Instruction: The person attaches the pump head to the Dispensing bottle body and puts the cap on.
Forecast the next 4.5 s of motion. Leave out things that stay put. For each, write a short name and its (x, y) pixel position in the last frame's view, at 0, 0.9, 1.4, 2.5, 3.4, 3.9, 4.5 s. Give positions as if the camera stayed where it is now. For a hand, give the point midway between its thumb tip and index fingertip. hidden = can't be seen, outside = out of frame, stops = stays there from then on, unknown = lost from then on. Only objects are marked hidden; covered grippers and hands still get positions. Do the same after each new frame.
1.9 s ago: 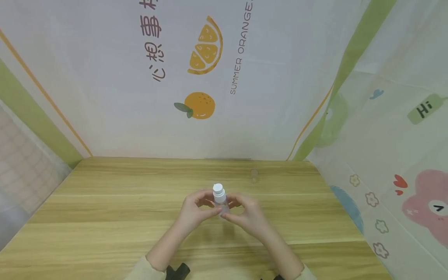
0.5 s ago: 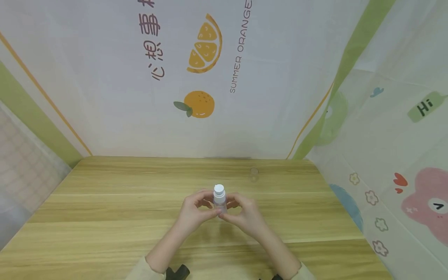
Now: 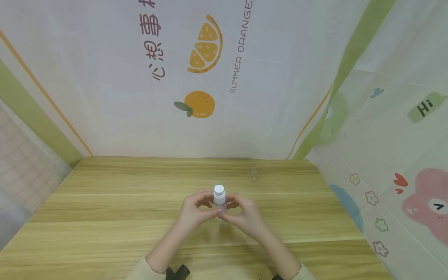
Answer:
right hand: (216, 209) (216, 209) (217, 209) (241, 190) (253, 174) stops

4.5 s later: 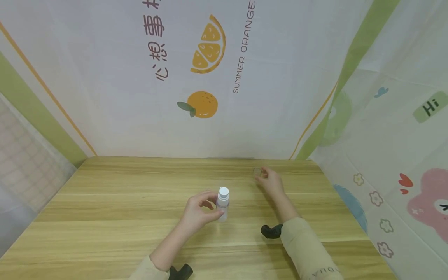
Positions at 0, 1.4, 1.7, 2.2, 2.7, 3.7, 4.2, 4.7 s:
clear plastic cap: (257, 174) (257, 174) (257, 173) (257, 172) (255, 171) (248, 169) (246, 168) (244, 171)
right hand: (255, 172) (253, 171) (253, 171) (253, 171) (251, 170) (243, 169) (240, 169) (239, 173)

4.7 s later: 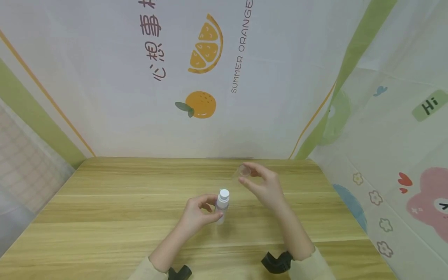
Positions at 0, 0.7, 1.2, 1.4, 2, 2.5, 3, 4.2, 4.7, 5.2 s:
clear plastic cap: (242, 172) (238, 179) (235, 184) (233, 184) (231, 187) (229, 190) (228, 191) (225, 195) stops
right hand: (238, 173) (232, 181) (228, 186) (228, 187) (225, 190) (223, 191) (222, 193) (219, 196) stops

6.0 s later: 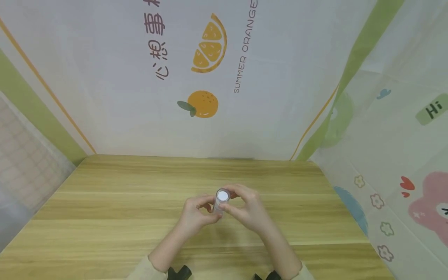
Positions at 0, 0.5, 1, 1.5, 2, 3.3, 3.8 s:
translucent bottle body: (218, 212) (218, 211) (219, 212) (219, 214) (219, 217) (218, 224) (218, 225)
white pump head: (222, 198) (222, 197) (222, 197) (222, 201) (222, 205) (221, 211) (221, 211)
clear plastic cap: (223, 197) (223, 196) (222, 196) (222, 199) (222, 203) (222, 210) (221, 210)
left hand: (219, 210) (219, 208) (219, 209) (219, 211) (220, 215) (219, 223) (219, 223)
right hand: (217, 199) (217, 197) (218, 198) (216, 202) (216, 206) (215, 214) (215, 214)

